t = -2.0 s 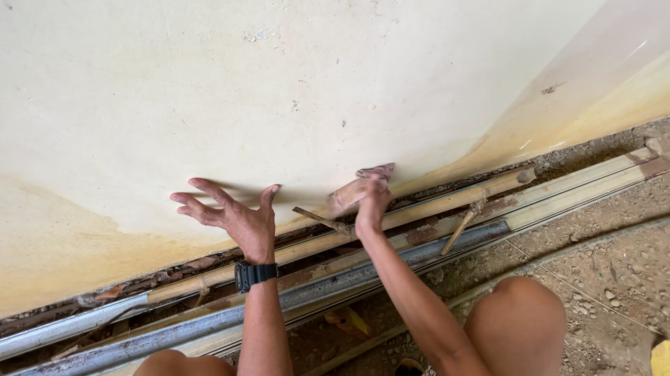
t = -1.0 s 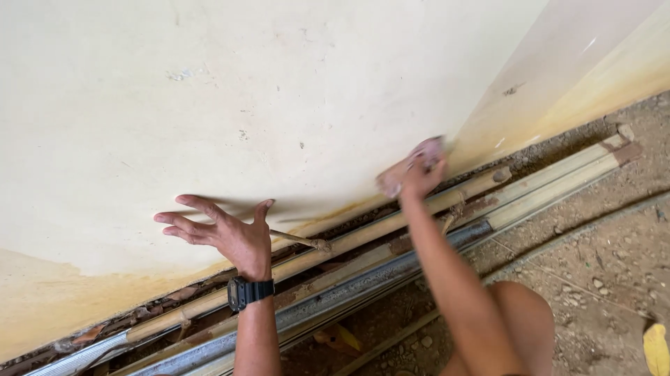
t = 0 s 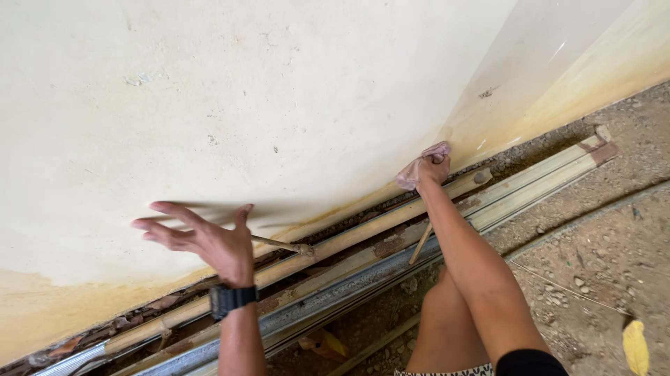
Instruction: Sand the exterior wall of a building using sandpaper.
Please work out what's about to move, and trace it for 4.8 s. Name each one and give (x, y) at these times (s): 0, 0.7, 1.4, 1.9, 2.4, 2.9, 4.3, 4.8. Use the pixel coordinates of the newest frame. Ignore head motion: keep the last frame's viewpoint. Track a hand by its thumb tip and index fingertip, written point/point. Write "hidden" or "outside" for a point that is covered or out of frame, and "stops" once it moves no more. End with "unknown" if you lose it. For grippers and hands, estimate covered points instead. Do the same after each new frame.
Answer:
crumpled pinkish-brown cloth: (425, 164) (454, 126) (453, 123) (452, 106) (459, 116) (444, 117) (448, 113) (442, 112)
left hand: (245, 204)/(155, 214) (283, 182)/(320, 155) (298, 180)/(317, 157) (305, 185)/(315, 154) (298, 182)/(322, 155) (326, 165)/(338, 125) (339, 148)/(363, 109) (278, 185)/(221, 148)
right hand: (429, 155)/(433, 150) (439, 140)/(445, 131) (450, 115)/(453, 110) (460, 108)/(459, 95) (471, 109)/(474, 105) (447, 111)/(464, 97) (463, 104)/(466, 97) (420, 125)/(446, 102)

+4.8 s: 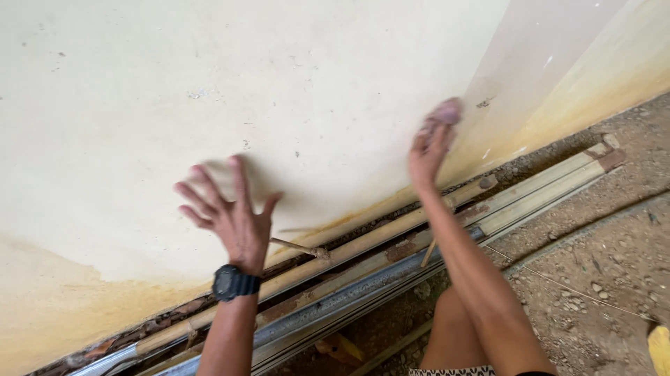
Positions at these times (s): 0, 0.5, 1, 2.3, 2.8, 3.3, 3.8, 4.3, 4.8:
crumpled pinkish-brown cloth: (442, 118) (373, 135) (299, 138) (373, 187) (293, 198) (275, 198) (268, 188) (258, 178) (368, 124)
left hand: (285, 196)/(230, 163) (260, 201)/(209, 172) (254, 205)/(205, 175) (259, 208)/(190, 184) (253, 207)/(188, 186) (240, 214)/(194, 191) (240, 212)/(188, 194) (229, 210)/(176, 197) (250, 201)/(175, 188)
right hand: (422, 132)/(445, 108) (357, 151)/(368, 127) (292, 167)/(284, 140) (385, 181)/(393, 176) (297, 219)/(295, 192) (272, 209)/(253, 200) (252, 200)/(245, 193) (227, 203)/(216, 206) (354, 129)/(368, 112)

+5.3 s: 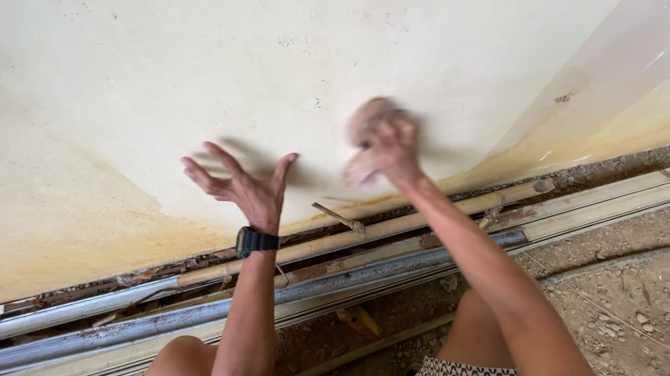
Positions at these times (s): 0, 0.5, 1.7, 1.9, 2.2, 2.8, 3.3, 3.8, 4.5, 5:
crumpled pinkish-brown cloth: (375, 133) (340, 163) (362, 139) (337, 144) (344, 120) hidden hidden hidden hidden hidden
left hand: (294, 155)/(206, 146) (289, 155)/(198, 143) (288, 158)/(188, 150) (290, 150)/(186, 138) (303, 132)/(186, 117) unknown
right hand: (367, 136)/(367, 130) (332, 182)/(323, 170) (306, 173)/(312, 170) (312, 161)/(318, 159) (322, 138)/(331, 136) unknown

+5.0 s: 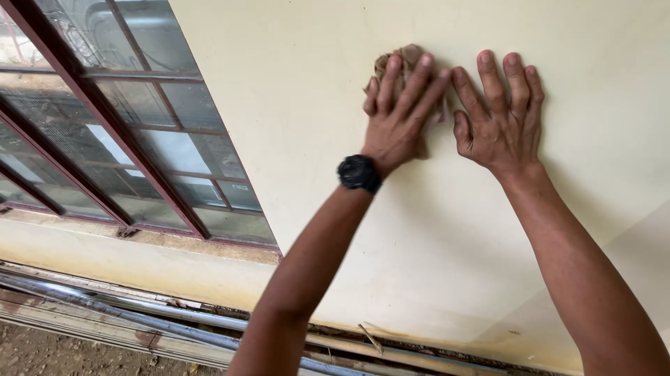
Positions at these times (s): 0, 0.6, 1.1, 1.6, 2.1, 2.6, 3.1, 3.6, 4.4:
crumpled pinkish-brown cloth: (406, 86) (349, 59) (271, 81) (340, 104) (302, 169) (266, 165) (340, 162) (386, 92) (398, 55)
left hand: (433, 111)/(447, 75) (371, 82)/(331, 19) (282, 97)/(243, 55) (374, 156)/(350, 89) (331, 185)/(306, 155) (287, 165)/(260, 148) (358, 183)/(348, 157) (389, 136)/(392, 75) (408, 81)/(400, 37)
right hand: (462, 107)/(455, 66) (461, 108)/(457, 63) (458, 109)/(454, 65) (459, 102)/(458, 56) (459, 107)/(461, 58) (475, 114)/(484, 71) (467, 113)/(478, 63) (456, 102)/(471, 60) (456, 105)/(471, 64)

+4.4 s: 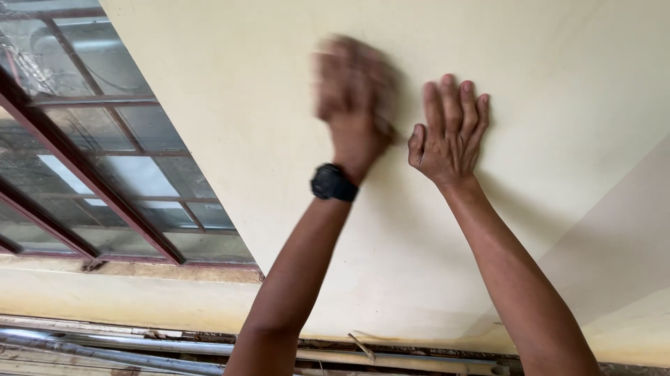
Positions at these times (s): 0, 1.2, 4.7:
crumpled pinkish-brown cloth: (359, 81) (371, 90) (297, 121)
left hand: (372, 104)/(359, 66) (365, 143)/(370, 65) (317, 139)/(297, 104)

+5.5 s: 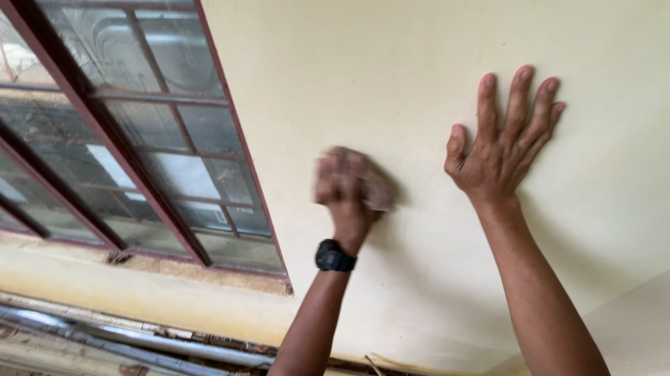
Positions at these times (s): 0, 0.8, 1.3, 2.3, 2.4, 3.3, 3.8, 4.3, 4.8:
crumpled pinkish-brown cloth: (354, 180) (329, 178) (341, 209) (371, 216) (371, 215) (344, 199) (404, 207) (344, 198) (427, 191)
left hand: (394, 191)/(367, 160) (351, 186)/(329, 159) (348, 204)/(334, 189) (345, 248)/(373, 206) (325, 222)/(319, 180) (255, 151)/(233, 125) stops
right hand: (459, 120)/(490, 73) (479, 119)/(499, 73) (475, 119)/(499, 74) (366, 228)/(378, 208) (380, 224)/(388, 211) (344, 199)/(345, 198) (380, 207)/(410, 195) (334, 202)/(334, 191) (406, 190)/(421, 178)

